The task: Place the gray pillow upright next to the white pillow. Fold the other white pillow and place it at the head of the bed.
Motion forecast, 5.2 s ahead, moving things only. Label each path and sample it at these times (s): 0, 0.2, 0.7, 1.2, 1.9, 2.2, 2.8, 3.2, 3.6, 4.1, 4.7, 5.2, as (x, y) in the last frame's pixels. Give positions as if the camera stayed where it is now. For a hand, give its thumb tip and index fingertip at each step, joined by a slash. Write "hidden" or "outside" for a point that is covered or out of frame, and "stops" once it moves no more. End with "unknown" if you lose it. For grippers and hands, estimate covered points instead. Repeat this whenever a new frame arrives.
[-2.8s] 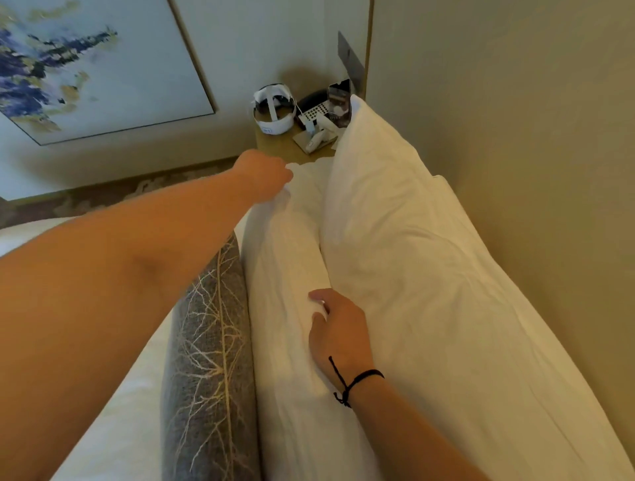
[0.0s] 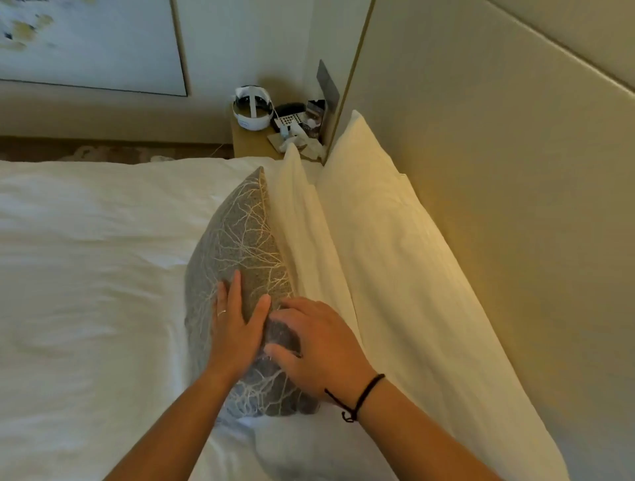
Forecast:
gray branch-patterned cushion: (241, 293) (243, 298) (253, 314) (274, 365) (283, 375) (283, 375) (283, 375) hidden hidden hidden hidden hidden
small white pillow: (313, 278) (313, 278) (334, 348) (349, 387) (344, 397) (344, 397) (344, 397) hidden hidden hidden hidden hidden
large white pillow: (417, 293) (417, 293) (417, 293) (417, 293) (429, 343) (446, 365) (501, 402) (501, 402) hidden hidden hidden hidden
left hand: (266, 297)/(237, 267) (314, 319)/(268, 271) (314, 361)/(263, 309) (324, 410)/(273, 347) (339, 462)/(301, 393) outside/(328, 420) outside outside unknown
right hand: (270, 345)/(276, 313) (342, 400)/(372, 358) outside outside outside outside outside unknown

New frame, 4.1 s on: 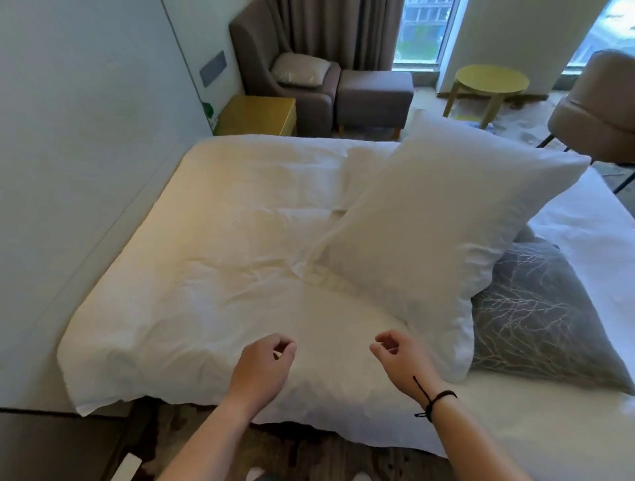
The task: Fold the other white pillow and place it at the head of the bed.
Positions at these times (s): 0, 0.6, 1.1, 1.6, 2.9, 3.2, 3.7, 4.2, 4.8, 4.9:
large white pillow: (437, 223) (437, 223) (434, 222) (431, 220) (434, 189) (357, 223) (307, 274) (304, 278) (303, 277) (299, 271)
left hand: (294, 344)/(298, 354) (412, 271)/(413, 269) (430, 260)/(424, 249) (447, 257)/(437, 243) (343, 204)/(344, 204) (284, 109)/(282, 110) (311, 210)/(293, 235) (277, 261)/(262, 280) (274, 272)/(279, 288) (259, 255)/(258, 273)
right hand: (371, 342)/(375, 340) (489, 292)/(495, 295) (483, 243)/(488, 265) (464, 253)/(467, 260) (424, 190)/(420, 195) (350, 134)/(358, 134) (273, 196)/(288, 210) (281, 229)/(256, 236) (277, 220)/(279, 227) (276, 206)/(274, 212)

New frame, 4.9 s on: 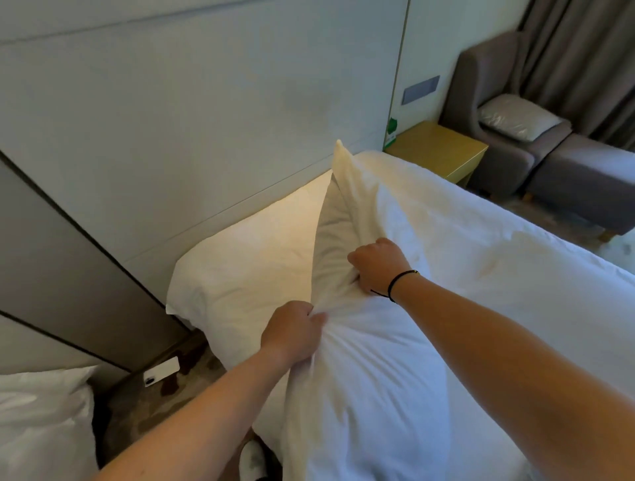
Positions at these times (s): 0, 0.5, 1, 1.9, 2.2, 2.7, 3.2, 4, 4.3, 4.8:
large white pillow: (367, 332) (292, 297) (293, 300) (281, 293) (274, 297) (291, 290) (313, 212) (318, 215) (315, 207) (315, 207)
left hand: (322, 310)/(307, 330) (220, 201)/(195, 203) (205, 233)/(195, 238) (230, 218)/(211, 219) (225, 215)/(213, 210) (219, 178)/(204, 193) (237, 118)/(226, 121) (213, 149)/(200, 151) (237, 161)/(238, 146) (312, 240)/(318, 239)
right hand: (374, 268)/(367, 274) (303, 206)/(297, 203) (272, 257)/(296, 243) (323, 208)/(337, 202) (302, 224)/(315, 212) (306, 177)/(313, 182) (288, 95)/(304, 85) (250, 156)/(272, 152) (265, 183)/(287, 184) (357, 278)/(355, 281)

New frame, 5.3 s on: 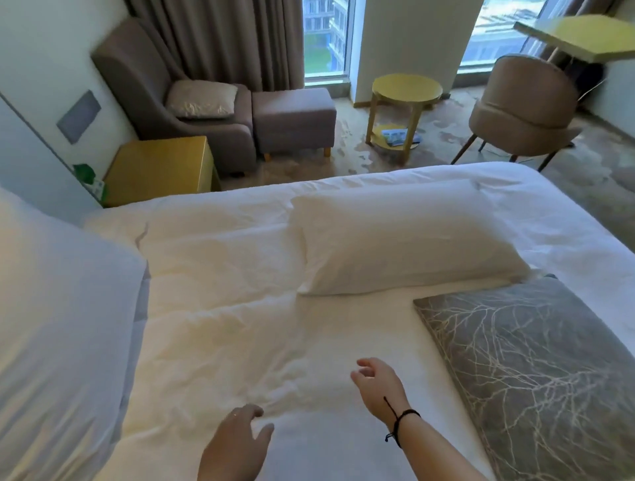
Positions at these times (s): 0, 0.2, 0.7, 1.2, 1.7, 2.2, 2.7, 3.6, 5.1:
small white pillow: (407, 238) (407, 238) (398, 236) (402, 246) (377, 312) (363, 313) (362, 302) (292, 361) (214, 384)
left hand: (271, 415)/(265, 406) (307, 375)/(292, 361) (335, 289)/(312, 283) (335, 294)/(332, 305) (262, 410)/(257, 433) (339, 421)/(330, 359) (321, 352)/(324, 336) (208, 288)/(190, 279) outside
right hand: (354, 371)/(356, 362) (371, 351)/(371, 342) (393, 333)/(394, 325) (390, 354)/(392, 344) (374, 417)/(379, 393) (410, 397)/(382, 353) (400, 328)/(386, 311) (235, 287)/(239, 282) (174, 405)/(172, 409)

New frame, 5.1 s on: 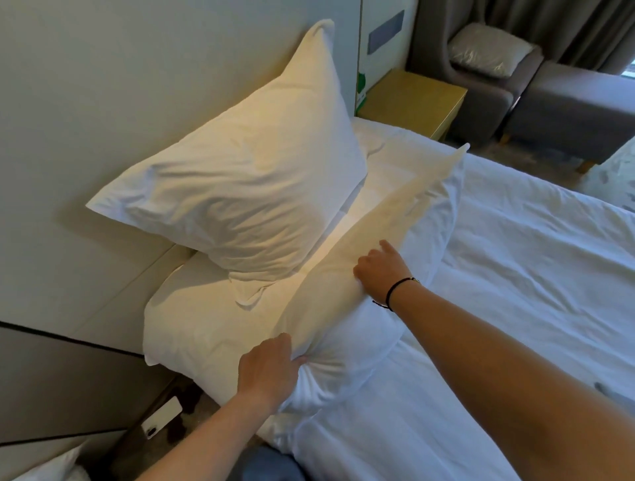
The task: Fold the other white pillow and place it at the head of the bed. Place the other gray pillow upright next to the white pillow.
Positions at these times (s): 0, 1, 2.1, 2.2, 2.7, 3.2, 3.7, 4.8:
small white pillow: (367, 288) (347, 188) (334, 204) stops
gray branch-patterned cushion: (620, 399) (620, 399) (620, 399) (620, 399) (620, 399) (620, 399) outside (543, 445)
left hand: (306, 348)/(287, 353) (294, 224)/(282, 224) (276, 239)/(261, 216) (293, 250)/(286, 225) (432, 383)/(438, 375) outside/(548, 477) outside/(544, 478) (506, 437)/(487, 394)
right hand: (371, 275)/(366, 277) (290, 206)/(330, 184) (287, 229)/(312, 204) (309, 246)/(341, 221) (551, 458)/(602, 464) outside outside (588, 415)/(568, 354)

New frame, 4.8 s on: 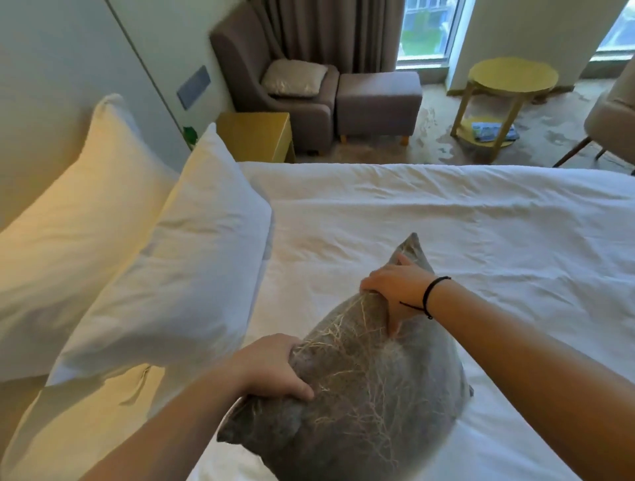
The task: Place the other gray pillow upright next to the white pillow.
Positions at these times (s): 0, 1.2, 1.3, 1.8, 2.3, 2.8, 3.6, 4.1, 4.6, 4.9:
large white pillow: (74, 248) (74, 248) (74, 248) (74, 248) (76, 269) (73, 264) (68, 261) (77, 261) (113, 241) (116, 239)
gray branch-patterned cushion: (362, 382) (203, 227) (207, 229) (230, 226) stops
left hand: (316, 395)/(312, 365) (127, 309)/(110, 286) (120, 310)/(105, 292) (25, 336)/(19, 326) outside outside outside outside (43, 199)/(27, 219) (41, 205)/(37, 220)
right hand: (386, 338)/(367, 298) (152, 255)/(157, 240) (152, 255)/(158, 240) (116, 251)/(116, 226) (36, 304)/(39, 282) outside/(52, 261) outside/(38, 258) (7, 264)/(57, 243) (67, 224)/(109, 212) (55, 222)/(110, 214)

